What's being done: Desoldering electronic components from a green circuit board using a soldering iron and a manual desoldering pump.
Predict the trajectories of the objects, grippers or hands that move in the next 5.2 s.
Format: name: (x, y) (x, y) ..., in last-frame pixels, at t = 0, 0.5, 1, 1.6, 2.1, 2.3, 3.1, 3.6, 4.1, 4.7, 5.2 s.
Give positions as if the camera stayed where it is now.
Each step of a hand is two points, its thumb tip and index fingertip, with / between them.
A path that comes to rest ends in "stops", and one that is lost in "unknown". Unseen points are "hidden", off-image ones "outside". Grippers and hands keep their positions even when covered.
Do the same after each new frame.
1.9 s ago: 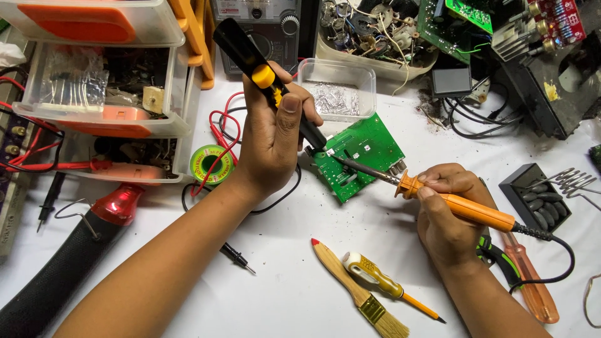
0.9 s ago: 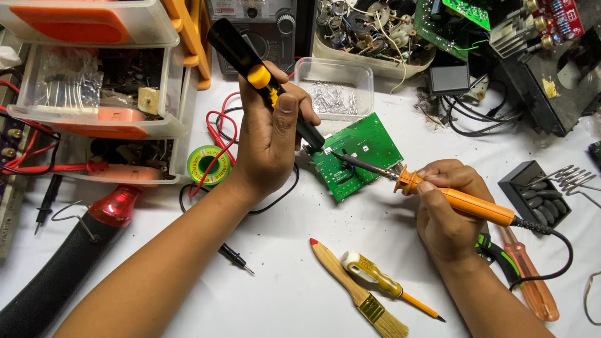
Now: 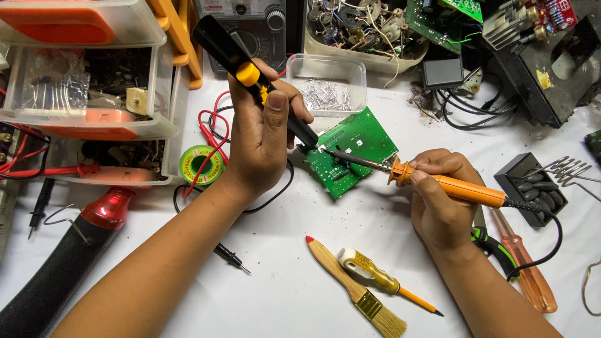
black and yellow desoldering pump: (256, 83) (257, 85) (265, 90) (258, 91) (238, 67) (236, 50) (304, 20) (307, 13) outside (305, 13) (302, 9)
orange soldering iron: (418, 177) (418, 178) (418, 177) (425, 177) (427, 176) (428, 177) (433, 177) stops
left hand: (276, 94)/(277, 84) (278, 98)/(278, 86) (286, 107)/(286, 91) (281, 106)/(280, 87) (267, 82)/(253, 43) (266, 65)/(255, 23) outside/(317, 43) (305, 10)/(327, 36) (342, 24)/(345, 13) outside/(317, 49) (310, 9)/(322, 13)
right hand: (418, 176)/(428, 175) (419, 176)/(428, 174) (419, 176)/(428, 174) (427, 174)/(435, 173) (429, 173)/(437, 173) (432, 173)/(439, 173) (437, 174)/(444, 174) stops

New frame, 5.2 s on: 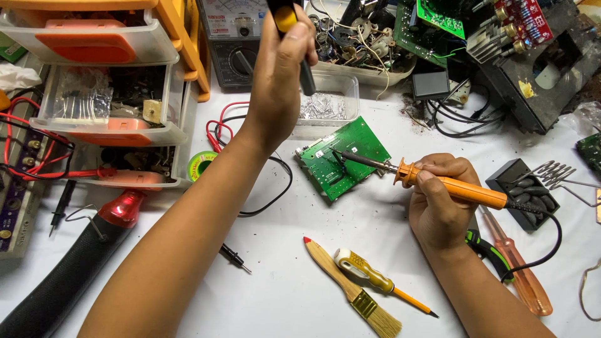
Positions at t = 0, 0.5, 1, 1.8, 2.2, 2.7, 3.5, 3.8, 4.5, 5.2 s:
black and yellow desoldering pump: (292, 30) (231, 74) (239, 125) stops
orange soldering iron: (422, 178) (414, 179) (410, 178) (406, 186) stops
left hand: (299, 30)/(310, 33) (260, 90)/(251, 63) (253, 136)/(254, 118) (259, 131)/(259, 118) stops
right hand: (424, 176)/(433, 175) (417, 176)/(424, 175) (411, 175)/(419, 176) (405, 183)/(414, 187) stops

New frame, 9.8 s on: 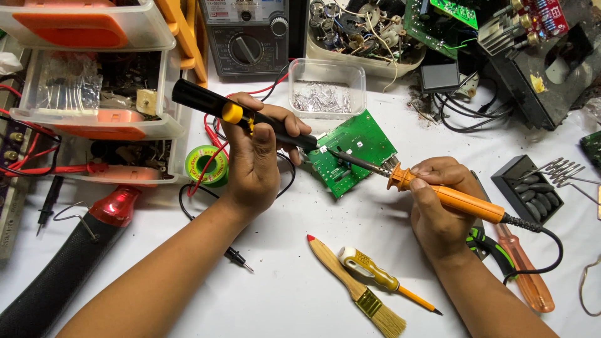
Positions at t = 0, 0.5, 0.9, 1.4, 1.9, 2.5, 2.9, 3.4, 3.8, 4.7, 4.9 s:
black and yellow desoldering pump: (244, 116) (244, 117) (244, 117) (245, 116) (245, 114) (241, 111) (243, 111) (243, 112) (244, 112) (262, 124) (268, 127)
orange soldering iron: (417, 184) (417, 185) (417, 186) (414, 184) (417, 179) (418, 169) stops
left hand: (261, 128)/(263, 114) (261, 128)/(263, 113) (261, 128)/(263, 113) (261, 126)/(264, 113) (260, 124)/(262, 111) (255, 122)/(258, 109) (258, 122)/(261, 109) (258, 122)/(261, 110) (258, 123)/(263, 110) (286, 142)/(282, 124) (293, 144)/(288, 128)
right hand: (417, 181)/(427, 184) (416, 183)/(427, 186) (417, 184)/(427, 187) (415, 181)/(425, 184) (419, 177)/(428, 177) (420, 164)/(427, 166) stops

